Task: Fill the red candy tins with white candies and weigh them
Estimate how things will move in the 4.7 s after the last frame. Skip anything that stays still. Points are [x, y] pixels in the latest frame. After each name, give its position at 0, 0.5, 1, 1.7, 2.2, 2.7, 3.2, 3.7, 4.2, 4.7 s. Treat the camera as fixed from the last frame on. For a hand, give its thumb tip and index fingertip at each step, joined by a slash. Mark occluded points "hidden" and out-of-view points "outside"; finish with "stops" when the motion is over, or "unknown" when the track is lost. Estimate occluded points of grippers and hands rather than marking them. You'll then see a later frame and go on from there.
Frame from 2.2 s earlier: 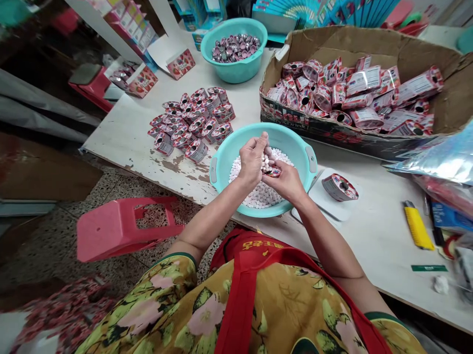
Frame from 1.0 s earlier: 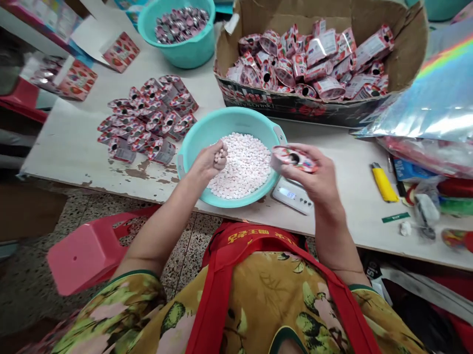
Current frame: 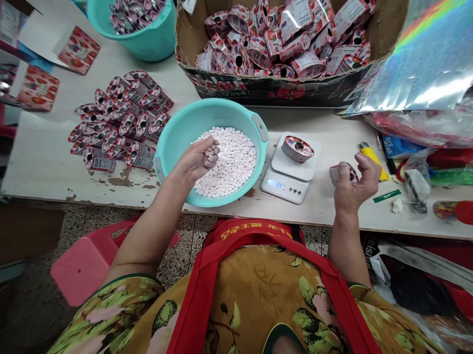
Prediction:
red candy tin: [297, 149] [298, 149] [298, 148] [299, 148] [299, 149] [298, 149] [303, 146] [224, 152] [216, 143] [145, 150]
handful of white candies: [211, 155] [210, 160] [202, 164] [205, 169] [207, 171] [207, 171] [204, 172] [214, 152] hidden hidden
left hand: [219, 138]/[216, 145] [217, 146]/[216, 149] [208, 148]/[207, 154] [209, 154]/[210, 158] [211, 155]/[212, 159] [211, 155]/[211, 159] [208, 151]/[208, 162] [199, 117]/[222, 138] [221, 154]/[219, 152] [154, 151]/[145, 160]
right hand: [343, 165]/[354, 156] [289, 156]/[310, 136] [288, 155]/[307, 137] [291, 158]/[309, 142] [291, 157]/[308, 143] [291, 157]/[309, 142] [295, 153]/[311, 144] [228, 157]/[236, 149] [220, 156]/[223, 139] [348, 179]/[383, 162]

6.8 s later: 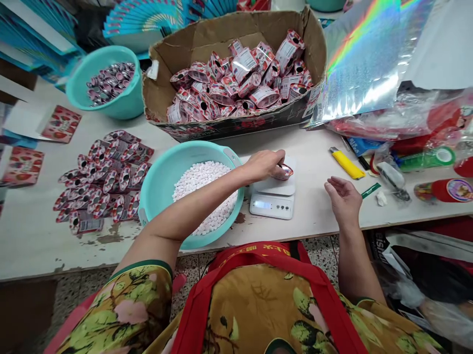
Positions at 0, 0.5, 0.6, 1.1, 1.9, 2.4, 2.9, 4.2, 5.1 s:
red candy tin: [282, 171] [282, 171] [282, 171] [282, 171] [275, 159] [126, 214] [121, 225] stops
red candy tin: hidden hidden hidden hidden hidden hidden [232, 90] [203, 195] [203, 189]
handful of white candies: [224, 166] [239, 148] [227, 153] hidden hidden hidden hidden hidden hidden
left hand: [287, 174]/[281, 167] [249, 146]/[245, 139] [237, 141]/[234, 140] [265, 164]/[261, 168] [265, 162]/[269, 164] [123, 228]/[116, 236] [167, 202]/[172, 205] [158, 172]/[166, 177] [161, 161]/[172, 170]
right hand: [325, 184]/[330, 179] [324, 183]/[330, 178] [323, 183]/[329, 178] [318, 184]/[324, 179] [309, 118]/[317, 105] unknown

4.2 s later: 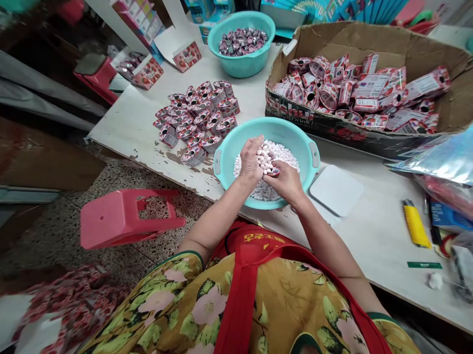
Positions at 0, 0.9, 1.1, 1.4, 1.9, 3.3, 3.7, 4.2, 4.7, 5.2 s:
red candy tin: [272, 171] [278, 167] [279, 168] [281, 167] [284, 168] [346, 184] stops
handful of white candies: [264, 159] [267, 157] [272, 159] [275, 160] [278, 157] hidden hidden hidden hidden hidden
handful of white candies: hidden hidden hidden hidden hidden [250, 160] [254, 147] [268, 156] [272, 157] [277, 157]
left hand: [263, 133]/[260, 140] [272, 126]/[268, 137] [275, 124]/[272, 137] [282, 123]/[277, 136] [281, 117]/[281, 134] [252, 140]/[256, 151] [254, 128]/[261, 133] [268, 126]/[266, 135] [281, 125]/[277, 139] [285, 121]/[284, 134]
right hand: [266, 176]/[267, 168] [269, 173]/[269, 163] [270, 173]/[270, 163] [273, 172]/[272, 160] [275, 173]/[276, 160] unknown

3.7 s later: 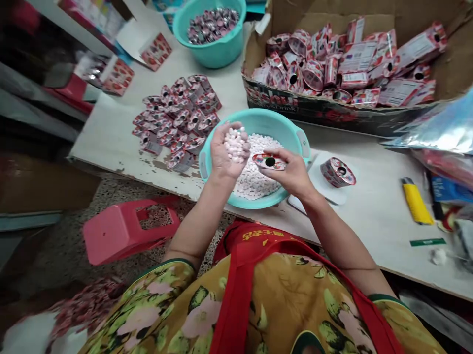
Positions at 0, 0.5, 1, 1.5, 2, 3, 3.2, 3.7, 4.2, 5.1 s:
red candy tin: [338, 172] [338, 172] [338, 172] [338, 172] [342, 173] [350, 174] [350, 197] [300, 176] [303, 181] [339, 180]
red candy tin: [269, 163] [263, 162] [266, 161] [268, 160] [317, 170] [386, 210] stops
handful of white candies: [235, 145] [252, 152] [256, 153] [261, 153] [243, 149] hidden hidden [280, 167] [284, 168] [255, 170]
left hand: [232, 124]/[239, 129] [246, 120]/[247, 130] [260, 117]/[258, 133] [263, 112]/[266, 126] [247, 131]/[245, 139] [336, 175]/[334, 178] [348, 186]/[337, 190] [277, 146]/[292, 157] [284, 150]/[294, 157] [259, 145]/[260, 153]
right hand: [262, 168]/[264, 151] [253, 168]/[252, 155] [257, 166]/[257, 156] [256, 165]/[258, 156] [303, 177]/[310, 157] [370, 207]/[413, 203] [339, 202]/[348, 193] [294, 183]/[300, 179] [299, 185]/[306, 180] [349, 186]/[373, 176]

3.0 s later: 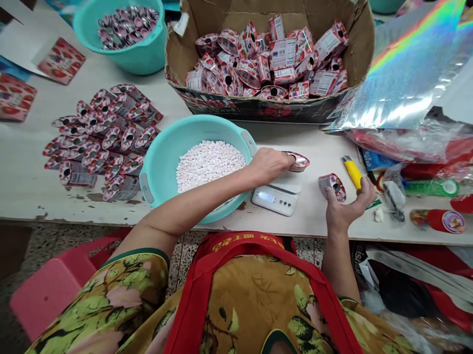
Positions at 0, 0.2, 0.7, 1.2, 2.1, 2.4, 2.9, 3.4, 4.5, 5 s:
red candy tin: [296, 161] [296, 184] [248, 175] [251, 179] [291, 169] [290, 167] [290, 167] [297, 168] [125, 185] [133, 180]
red candy tin: [332, 187] [332, 187] [332, 187] [332, 187] [332, 187] [331, 186] [333, 187] [333, 188] [283, 163] [282, 165]
handful of white candies: hidden hidden [228, 171] [231, 171] [206, 178] [205, 178] [222, 166] hidden hidden hidden
left hand: [285, 165]/[285, 168] [290, 176]/[284, 181] [220, 150]/[237, 158] [227, 153]/[237, 158] [203, 152]/[206, 160] [206, 156]/[208, 163] [231, 145]/[230, 150] [299, 167]/[293, 165] [130, 188]/[132, 200] [163, 162]/[168, 170]
right hand: [319, 187]/[350, 175] [289, 192]/[297, 180] [242, 184]/[250, 178] [247, 185]/[256, 178] [299, 173]/[316, 159] [328, 188]/[357, 182] [327, 189]/[341, 190] [325, 191]/[340, 191] [288, 152]/[300, 136] [289, 56]/[291, 67]

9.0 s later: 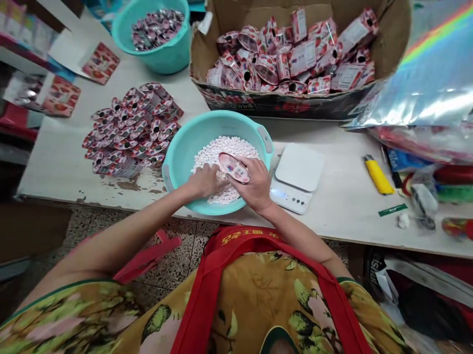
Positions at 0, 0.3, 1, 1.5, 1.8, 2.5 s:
red candy tin: [234, 168] [237, 165] [235, 158] [247, 128] [230, 150] [226, 161]
right hand: [229, 171]/[233, 155] [229, 168]/[237, 155] [229, 170]/[234, 154] [243, 140]/[257, 124] [228, 152]/[233, 133] [218, 170]/[218, 146]

